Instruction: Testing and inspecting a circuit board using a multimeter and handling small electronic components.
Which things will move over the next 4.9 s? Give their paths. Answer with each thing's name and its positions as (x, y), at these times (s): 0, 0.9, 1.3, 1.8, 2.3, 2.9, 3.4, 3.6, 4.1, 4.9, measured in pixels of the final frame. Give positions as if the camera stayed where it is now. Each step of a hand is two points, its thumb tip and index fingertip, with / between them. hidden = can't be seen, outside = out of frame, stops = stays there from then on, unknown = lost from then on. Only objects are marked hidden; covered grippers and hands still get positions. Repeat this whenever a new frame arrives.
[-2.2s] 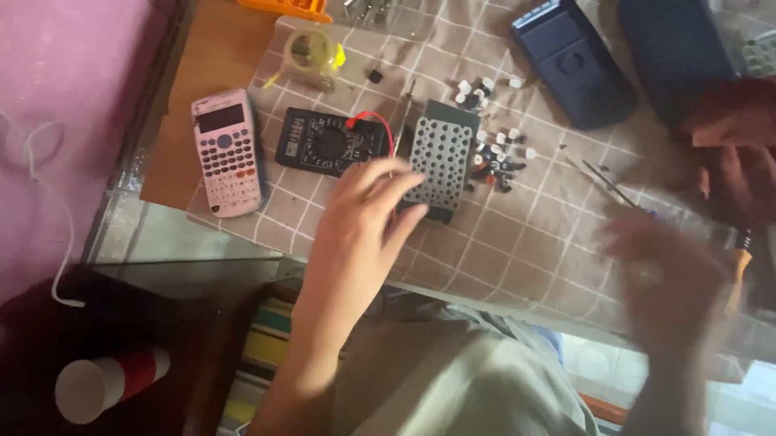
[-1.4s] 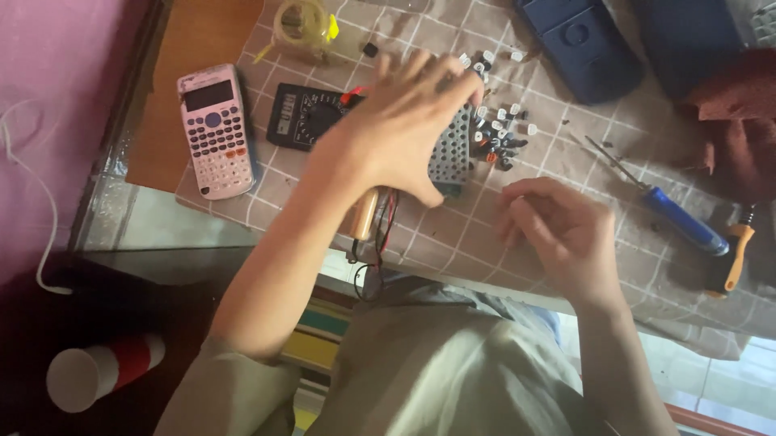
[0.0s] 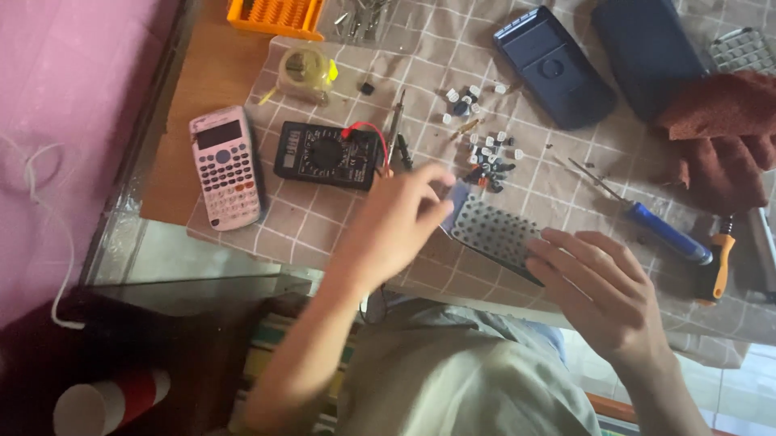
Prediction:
green calculator circuit board with display: (495, 236) (477, 212) (481, 218) (486, 227) stops
gray rubber keypad membrane: (500, 236) (479, 216) (478, 222) (477, 228) stops
black multimeter test probe: (404, 151) (404, 151) (404, 151) (397, 158) (456, 166) (560, 221) stops
left hand: (451, 203)/(456, 187) (375, 219)/(360, 228) (331, 196)/(326, 198) (322, 170)/(319, 179) (302, 169)/(289, 175) (324, 144)/(309, 156) (319, 151)/(313, 164) (319, 151)/(310, 163) (318, 146)/(312, 166) (435, 225)/(432, 223)
right hand: (540, 270)/(532, 264) (481, 253)/(478, 245) (412, 174)/(416, 173) (401, 183)/(411, 155) (478, 199)/(465, 172) (572, 243)/(568, 229) (573, 238)/(574, 224) (572, 242)/(570, 227) (564, 238)/(566, 230) (571, 237)/(589, 224)

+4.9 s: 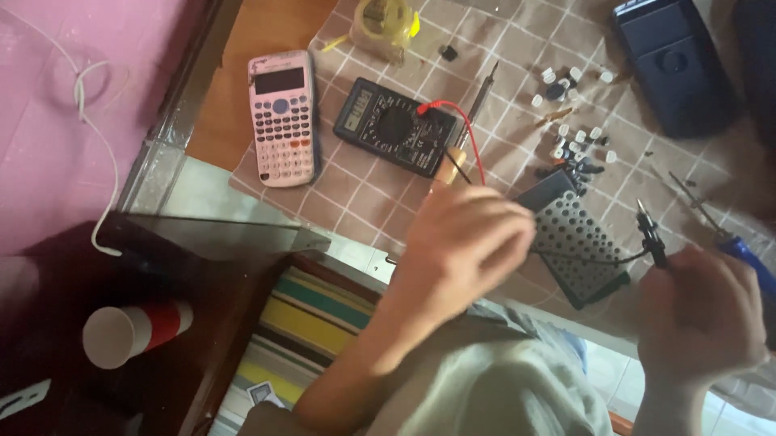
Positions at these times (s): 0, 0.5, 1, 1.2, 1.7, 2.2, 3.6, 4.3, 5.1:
green calculator circuit board with display: (572, 240) (572, 240) (572, 240) (567, 219) (573, 220) (580, 225) (598, 247) (578, 240) (587, 236)
gray rubber keypad membrane: (575, 243) (575, 243) (575, 243) (581, 228) (587, 231) (598, 241) hidden hidden (516, 201)
black multimeter test probe: (652, 240) (646, 264) (645, 269) (650, 265) (651, 277) (657, 294) (563, 285) (575, 287) (593, 263)
left hand: (531, 233)/(529, 230) (581, 284)/(583, 273) (599, 329)/(614, 323) (610, 321)/(629, 283) (612, 305)/(632, 285) (625, 308)/(624, 292) (590, 275)/(620, 225) (555, 279)/(568, 206) (551, 209)/(550, 183)
right hand: (660, 266)/(686, 255) (642, 280)/(686, 284) (625, 277)/(644, 277) (653, 284)/(627, 286) (654, 297)/(638, 296) (655, 302)/(648, 305) (557, 349)/(547, 314) (587, 314)/(555, 309) (590, 307)/(572, 300)

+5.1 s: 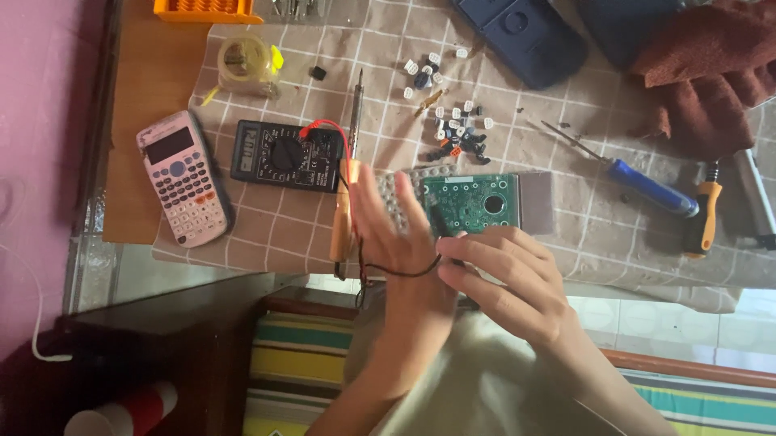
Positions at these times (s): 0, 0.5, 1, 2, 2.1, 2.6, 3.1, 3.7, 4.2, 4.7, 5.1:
gray rubber keypad membrane: (400, 194) (413, 173) stops
black multimeter test probe: (445, 236) (471, 253) (494, 243) (490, 234) (491, 235) (490, 235) (490, 235) (486, 234) (484, 235) stops
left hand: (429, 192)/(408, 172) (410, 365)/(428, 339) (411, 208)/(426, 195) (424, 208)/(436, 191) (425, 206)/(436, 192) (424, 208)/(438, 193) (426, 208)/(440, 194) (427, 208)/(438, 194) (426, 206)/(438, 194) (405, 214)/(437, 194) (410, 211)/(438, 195)
right hand: (449, 277)/(438, 275) (473, 298)/(459, 288) (505, 257)/(512, 258) (507, 239)/(508, 253) (508, 238)/(510, 253) (511, 238)/(509, 252) (506, 243)/(507, 255) (501, 243)/(503, 252) (502, 246)/(503, 254) (494, 257)/(494, 256) (499, 250)/(499, 257)

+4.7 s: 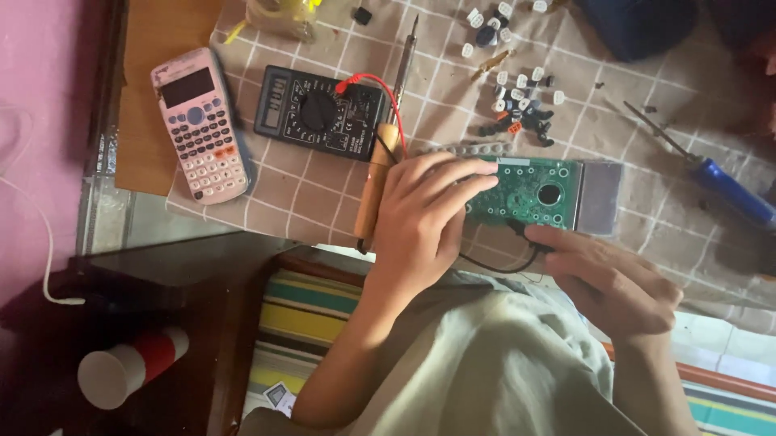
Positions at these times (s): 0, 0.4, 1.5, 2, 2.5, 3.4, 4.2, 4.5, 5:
black multimeter test probe: (529, 236) (536, 235) (536, 229) (534, 227) (533, 223) (533, 222) (546, 177) (534, 177) (530, 181)
left hand: (451, 196)/(494, 179) (458, 194)/(495, 180) (470, 192)/(496, 180) (471, 189)/(495, 174) (471, 190)/(495, 175) (473, 189)/(497, 176) (494, 229)/(476, 177) (478, 207)/(478, 174) (479, 208)/(481, 176)
right hand: (550, 258)/(551, 257) (556, 250)/(556, 259) (555, 257)/(553, 255) (549, 252)/(553, 246) (553, 247)/(553, 244) (552, 244)/(552, 242) (541, 176)/(543, 160) (530, 180)/(533, 161) (526, 180)/(528, 161)

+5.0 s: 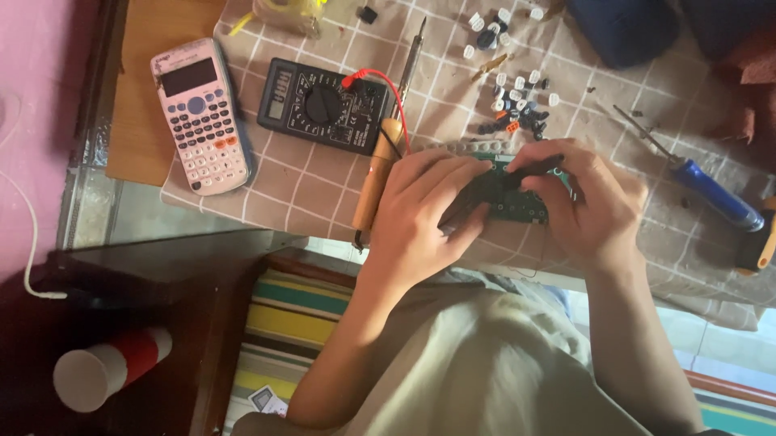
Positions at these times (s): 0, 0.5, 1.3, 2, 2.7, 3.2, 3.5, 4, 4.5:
black multimeter test probe: (532, 171) (533, 168) (600, 144) (583, 133) (561, 138) (567, 148) (559, 154) (548, 156) (557, 180)
left hand: (482, 198)/(486, 166) (484, 198)/(485, 165) (487, 197)/(494, 167) (484, 196)/(486, 152) (482, 197)/(476, 144) (482, 197)/(480, 149) (482, 197)/(483, 154) (482, 202)/(481, 150) (483, 227)/(459, 159)
right hand: (530, 169)/(530, 153) (533, 169)/(532, 157) (605, 134)/(597, 128) (586, 135)/(586, 125) (565, 129)/(558, 129) (568, 148)/(566, 137) (559, 155)/(555, 142) (549, 149)/(544, 143) (549, 177)/(550, 168)

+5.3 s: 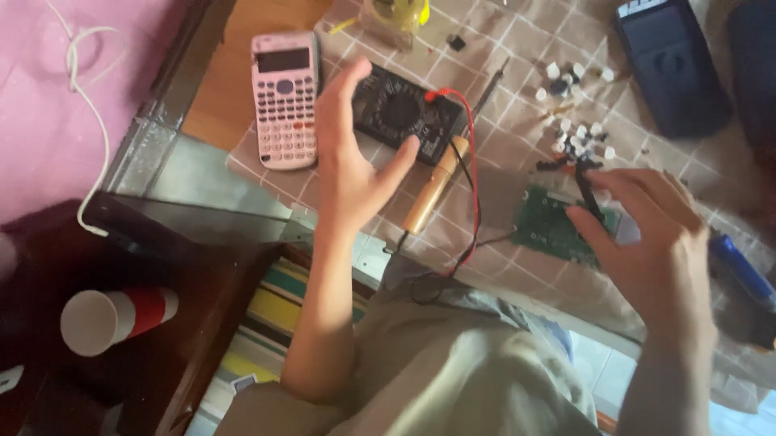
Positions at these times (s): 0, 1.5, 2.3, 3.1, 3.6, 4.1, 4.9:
black multimeter test probe: (588, 194) (584, 210) (584, 210) (584, 210) (584, 210) (583, 204) (633, 283)
left hand: (415, 133)/(363, 70) (400, 110)/(400, 119) (399, 115)/(398, 117) (399, 120)/(395, 125) (415, 161)/(412, 155) (584, 284)/(571, 279) (559, 287)/(571, 273)
right hand: (577, 203)/(589, 182) (420, 161)/(427, 68) (417, 157)/(423, 77) (419, 162)/(420, 87) (420, 155)/(434, 78) (583, 233)/(597, 210) (612, 247)/(637, 259)

